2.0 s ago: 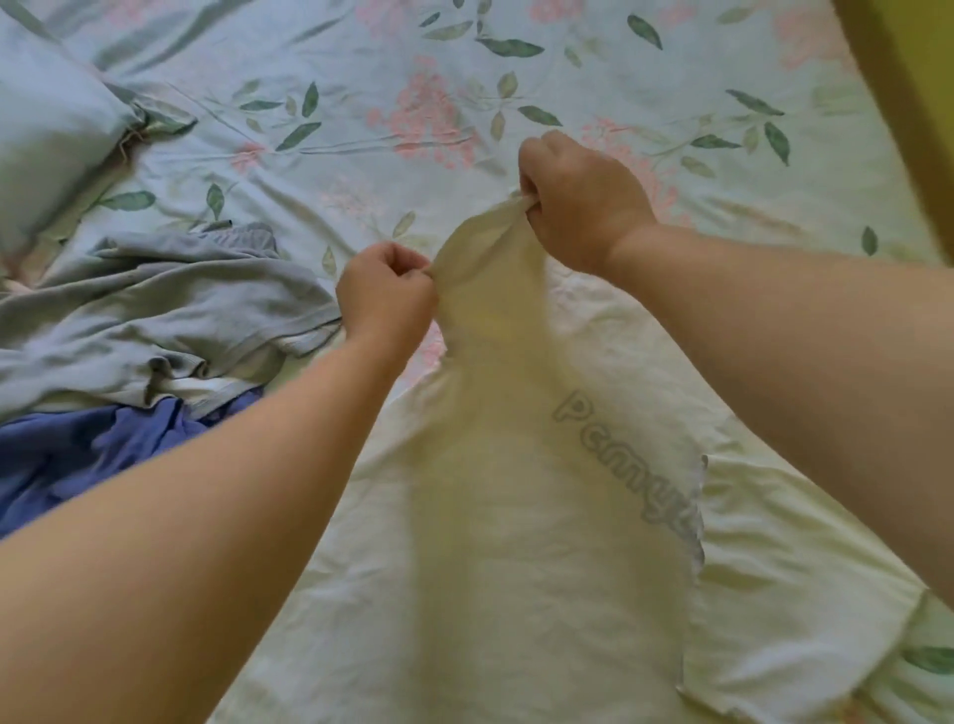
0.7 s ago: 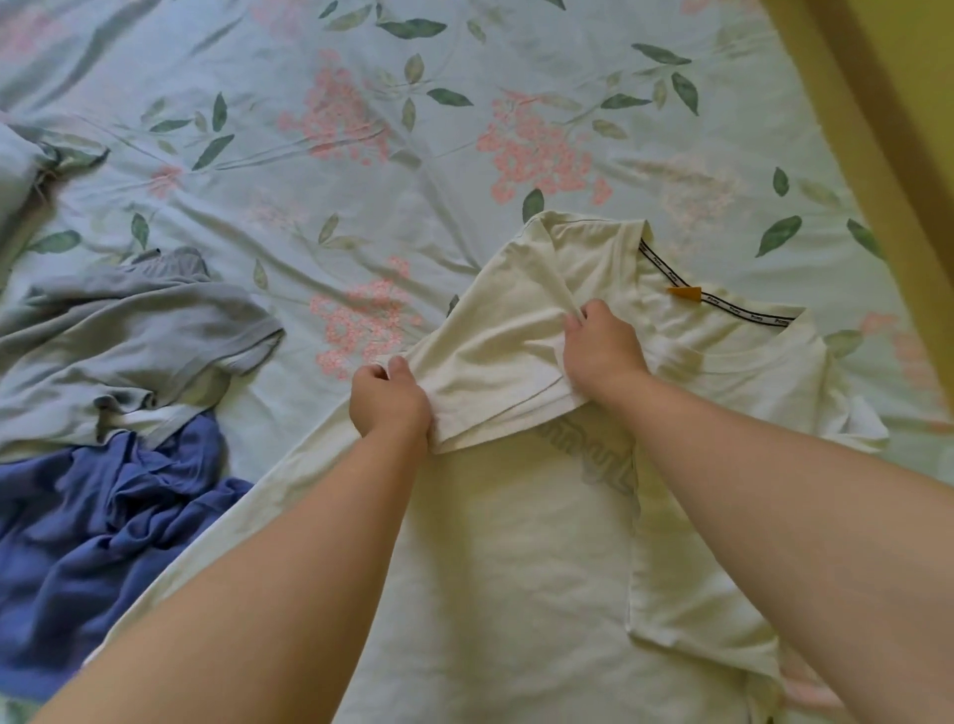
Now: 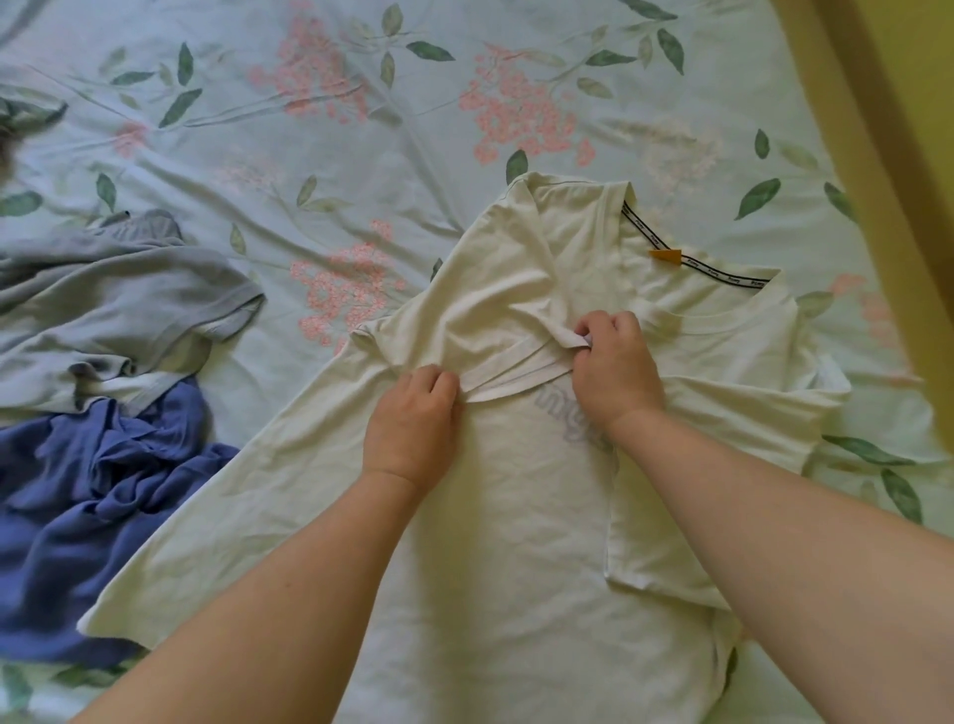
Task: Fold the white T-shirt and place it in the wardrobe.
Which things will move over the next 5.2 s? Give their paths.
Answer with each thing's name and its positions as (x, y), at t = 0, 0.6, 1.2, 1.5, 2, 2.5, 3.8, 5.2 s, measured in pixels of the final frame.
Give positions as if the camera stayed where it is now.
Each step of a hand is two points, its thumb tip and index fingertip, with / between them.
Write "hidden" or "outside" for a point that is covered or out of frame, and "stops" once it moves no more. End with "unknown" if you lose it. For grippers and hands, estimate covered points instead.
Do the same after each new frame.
white T-shirt: (499, 500) (499, 513) (527, 510) (543, 478) (544, 470) (555, 455) (540, 475) (535, 489)
left hand: (450, 397)/(445, 397) (406, 410)/(410, 412) (490, 294)/(489, 269) (527, 227)/(524, 166) (515, 209)/(521, 209) (504, 158)/(518, 129) (317, 458)/(344, 428) (398, 336)/(391, 320)
right hand: (589, 344)/(578, 333) (606, 342)/(599, 333) (710, 370)/(711, 321) (810, 410)/(858, 374) (812, 395)/(821, 406) (881, 358)/(905, 337) (645, 667)/(656, 593) (733, 513)/(747, 513)

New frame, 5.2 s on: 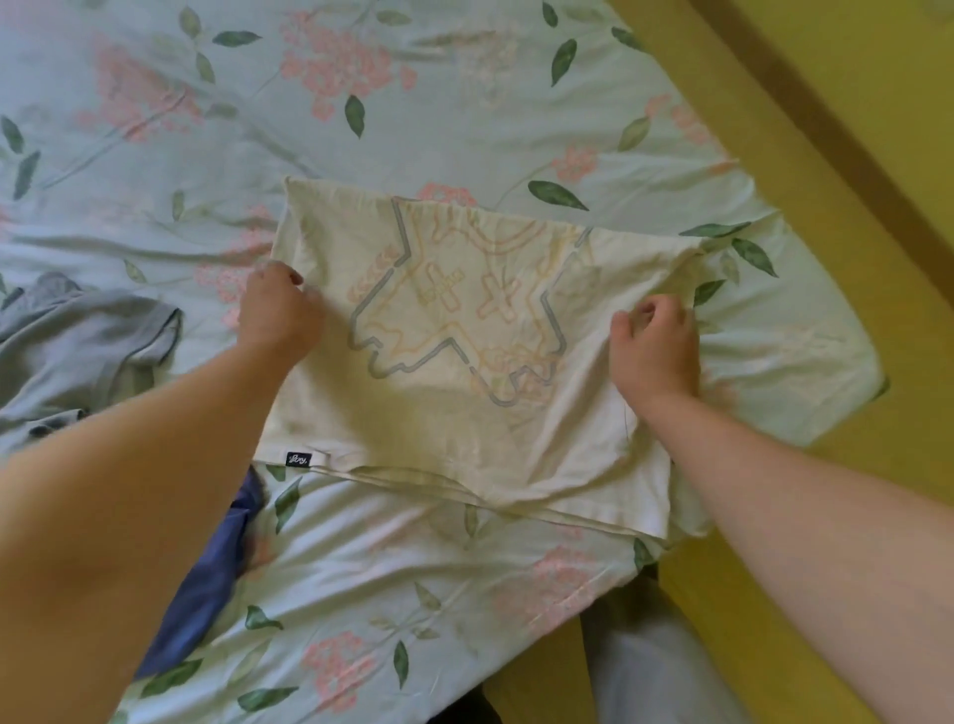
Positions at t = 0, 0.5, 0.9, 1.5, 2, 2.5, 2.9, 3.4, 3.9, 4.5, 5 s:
white T-shirt: (470, 366) (465, 356) (461, 349) (457, 339) (477, 338) (495, 345) (516, 371) (429, 381) (424, 370) (418, 362) (430, 346)

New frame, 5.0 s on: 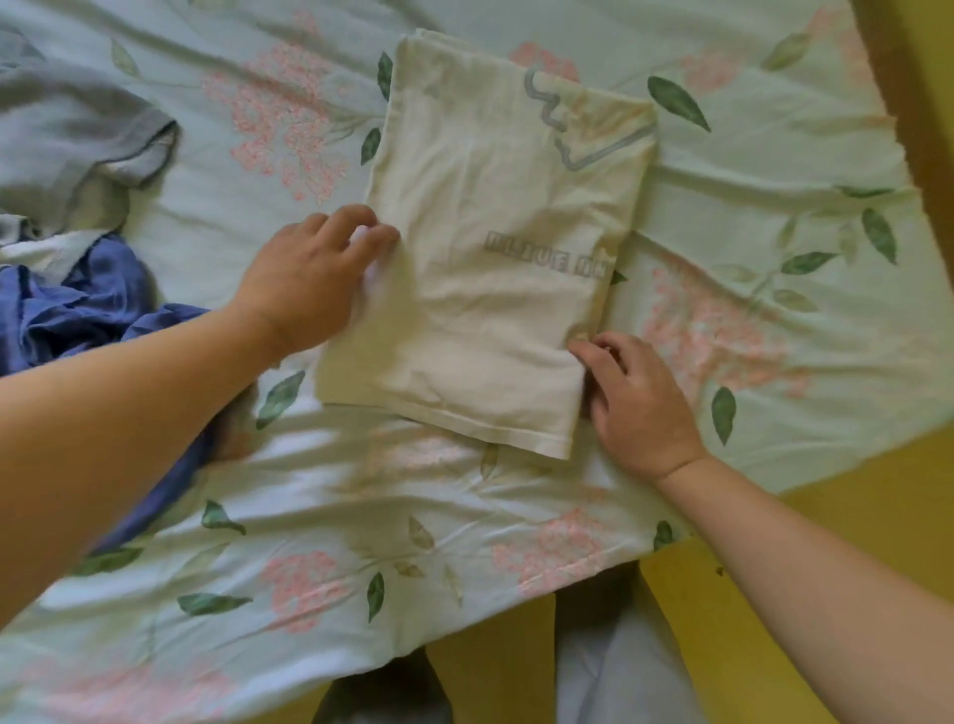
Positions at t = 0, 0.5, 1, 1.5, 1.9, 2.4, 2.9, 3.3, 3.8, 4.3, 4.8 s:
white T-shirt: (489, 246) (516, 276) (518, 259) (520, 258) (495, 256) (492, 259) (490, 353) (505, 289) (506, 259) stops
left hand: (352, 265)/(378, 225) (638, 135)/(645, 107) (667, 120)/(633, 107) (622, 50)/(606, 39) (339, 242)/(363, 173) (383, 284)/(440, 278) (368, 435)/(427, 405) (378, 305)/(398, 299) (384, 164)/(395, 196) (382, 134)/(376, 157) (439, 201)/(460, 160)
right hand: (600, 383)/(581, 346) (561, 357)/(555, 410) (541, 380)/(540, 414) (596, 362)/(596, 417) (608, 315)/(587, 267) (572, 339)/(536, 314) (585, 457)/(532, 437) (595, 303)/(590, 302) (655, 178)/(624, 225) (645, 183)/(630, 204) (590, 224)/(576, 180)

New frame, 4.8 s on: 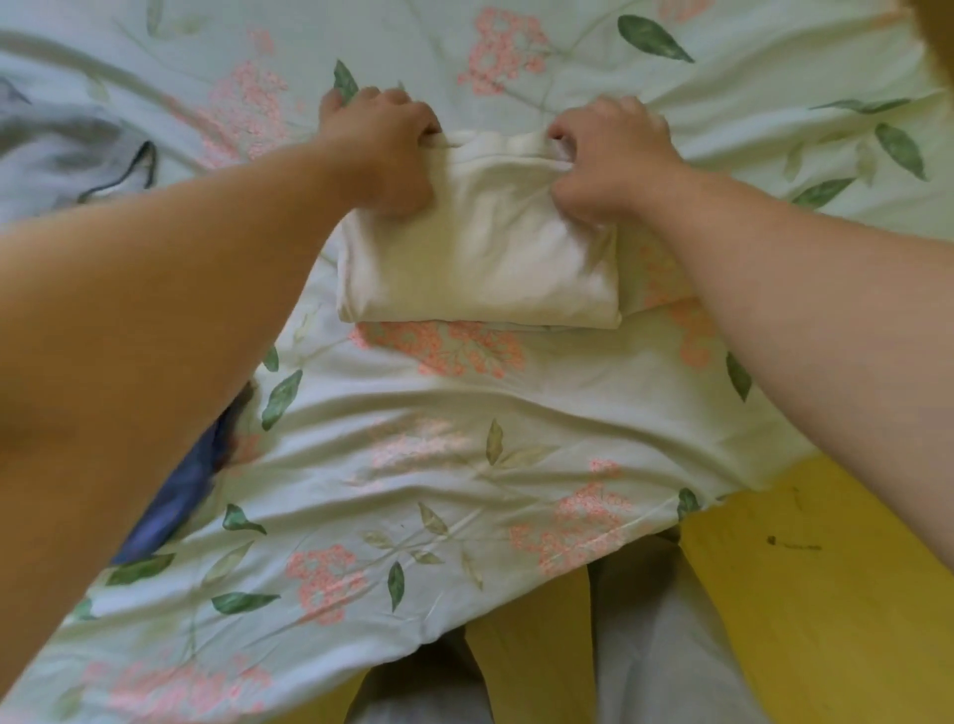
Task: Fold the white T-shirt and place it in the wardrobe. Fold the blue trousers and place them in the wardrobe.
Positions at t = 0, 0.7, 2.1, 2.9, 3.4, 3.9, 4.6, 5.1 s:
white T-shirt: (481, 231) (354, 668) hidden hidden hidden hidden hidden hidden
left hand: (410, 183)/(430, 138) (117, 555)/(172, 523) unknown
right hand: (570, 183)/(552, 141) outside unknown

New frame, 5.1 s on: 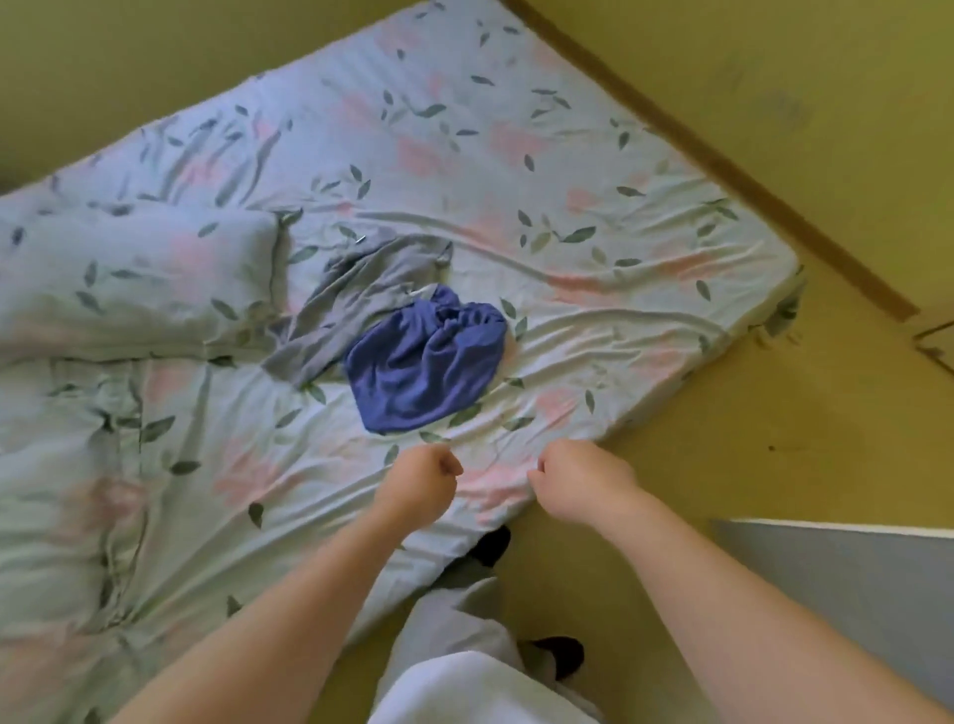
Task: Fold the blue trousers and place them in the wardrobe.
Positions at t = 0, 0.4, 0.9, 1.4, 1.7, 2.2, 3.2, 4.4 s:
blue trousers: (425, 361) (425, 361) (418, 340) (445, 376) (494, 311) (692, 265) outside outside
left hand: (442, 474)/(462, 474) (435, 385)/(439, 374) (447, 365)/(449, 359) (428, 366)/(433, 362) (445, 313)/(413, 310) (677, 277)/(664, 235) outside/(930, 127) outside
right hand: (536, 468)/(545, 483) (496, 408)/(495, 413) (498, 398)/(503, 402) (463, 367)/(456, 368) (535, 256)/(536, 281) (753, 166)/(700, 191) unknown

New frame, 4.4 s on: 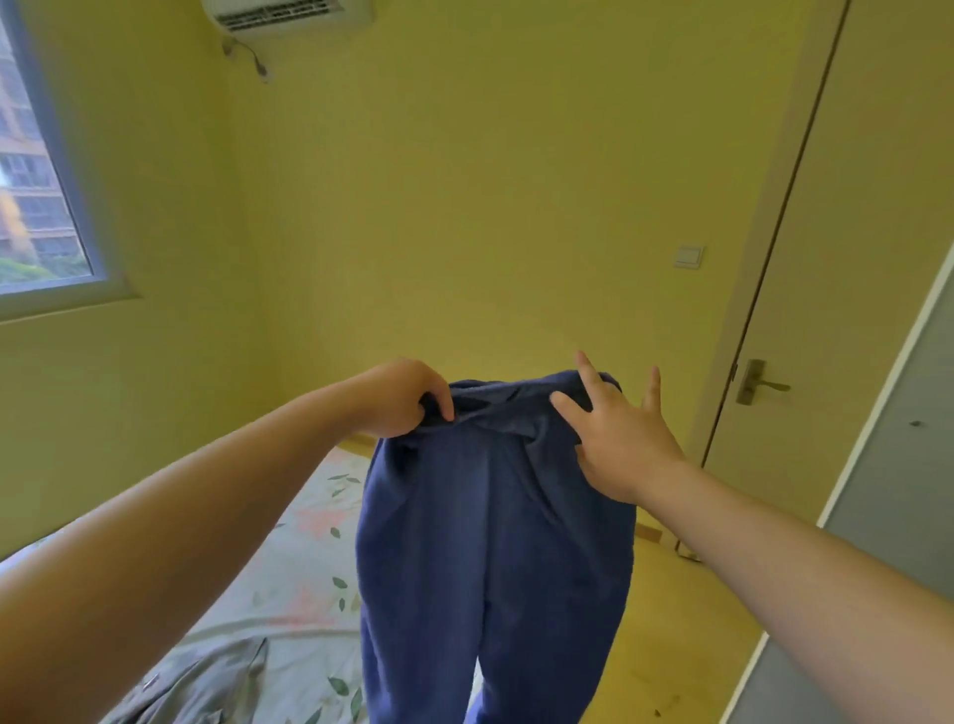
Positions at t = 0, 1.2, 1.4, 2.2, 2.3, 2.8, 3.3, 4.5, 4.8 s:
blue trousers: (492, 545) (459, 527) (468, 513) (521, 492) (525, 489) (531, 495) (527, 493) (479, 443) (514, 424)
left hand: (408, 400)/(453, 420) (331, 340)/(358, 365) (389, 355)/(372, 358) (411, 335)/(413, 322) (419, 335)/(421, 319) (503, 320)/(540, 324) (508, 318)/(533, 311) (453, 309)/(467, 300) (481, 304)/(496, 299)
right hand: (585, 440)/(561, 390) (517, 398)/(578, 403) (551, 366)/(606, 373) (598, 369)/(640, 361) (604, 360)/(626, 348) (556, 347)/(545, 347) (525, 334)/(543, 354) (524, 328)/(520, 318) (564, 314)/(547, 312)

